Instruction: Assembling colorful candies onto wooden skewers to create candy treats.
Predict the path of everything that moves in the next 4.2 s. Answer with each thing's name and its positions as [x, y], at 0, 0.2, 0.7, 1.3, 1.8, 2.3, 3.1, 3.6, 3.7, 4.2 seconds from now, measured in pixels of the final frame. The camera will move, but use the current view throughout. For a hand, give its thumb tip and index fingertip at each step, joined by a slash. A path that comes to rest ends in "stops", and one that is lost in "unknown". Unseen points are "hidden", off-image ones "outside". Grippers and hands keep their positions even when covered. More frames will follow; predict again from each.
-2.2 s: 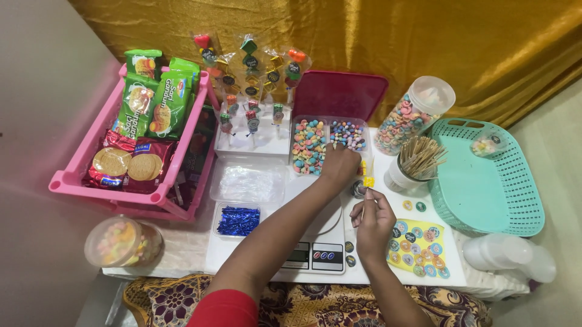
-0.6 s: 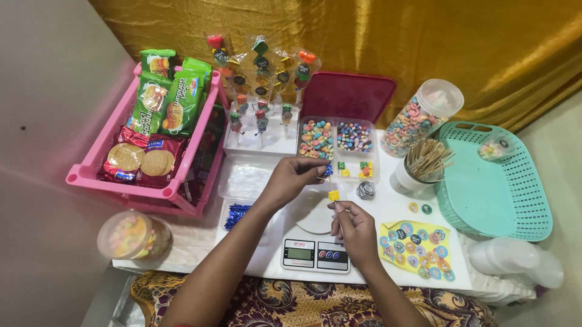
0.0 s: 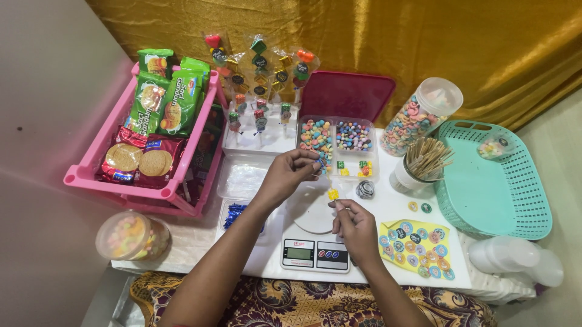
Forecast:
wooden skewer with yellow candy: [333, 195] [332, 196] [331, 196] [334, 196] [339, 193] [350, 192] [339, 196] stops
blue block candy: [321, 166] [324, 166] [326, 170] [332, 185] [337, 183] [351, 181] [338, 186] stops
orange block candy: [366, 170] [366, 170] [366, 170] [366, 170] [366, 170] [352, 168] [329, 166] [329, 168] stops
left hand: [317, 168]/[317, 157] [320, 170]/[321, 161] [324, 174]/[324, 165] [331, 189]/[327, 164] [327, 170]/[326, 161] [369, 167]/[372, 165] [327, 172]/[327, 161] [324, 170]/[326, 162] [324, 171]/[326, 163] [327, 175]/[327, 167]
right hand: [340, 207]/[328, 207] [339, 207]/[327, 208] [338, 208]/[327, 208] [339, 207]/[329, 207] [345, 206]/[333, 205] [356, 203]/[343, 201] [345, 208]/[333, 206] [340, 207]/[328, 208] stops

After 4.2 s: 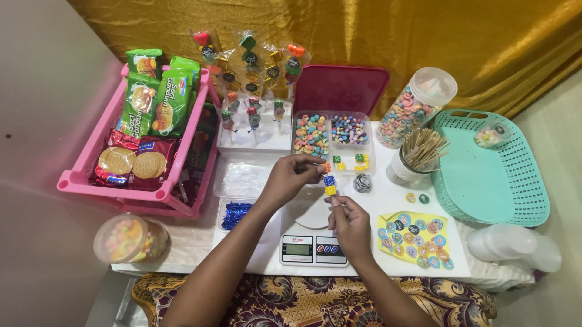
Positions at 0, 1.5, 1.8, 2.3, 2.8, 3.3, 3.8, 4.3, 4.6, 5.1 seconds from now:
left hand: [322, 171]/[322, 163] [319, 168]/[319, 160] [320, 169]/[320, 161] [323, 175]/[324, 169] [325, 180]/[325, 171] [325, 186]/[324, 165] [333, 197]/[332, 164] stops

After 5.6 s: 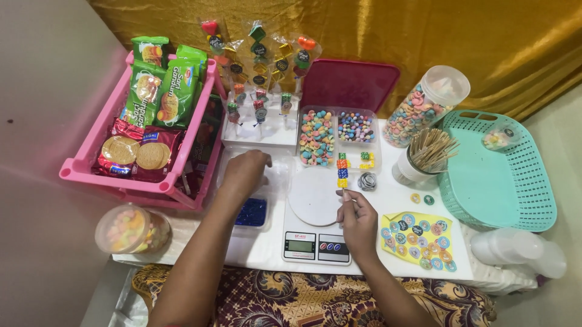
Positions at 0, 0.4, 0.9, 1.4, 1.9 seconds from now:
wooden skewer with yellow candy: [343, 183] [341, 183] [335, 188] [326, 198] [364, 181]
blue block candy: [343, 174] [341, 173] [334, 179] [322, 189] [367, 171]
orange block candy: [342, 164] [340, 163] [334, 169] [318, 181] [370, 161]
small clear plastic bag: hidden [258, 174] [291, 179] [311, 186] [330, 181]
left hand: [263, 180]/[269, 167] [247, 162]/[257, 163] [282, 179]/[290, 169] [313, 205]/[315, 175] [337, 184]/[328, 163]
right hand: [347, 196]/[336, 194] [346, 197]/[334, 195] [340, 198]/[329, 200] [331, 205]/[324, 210] [359, 195]/[348, 192]

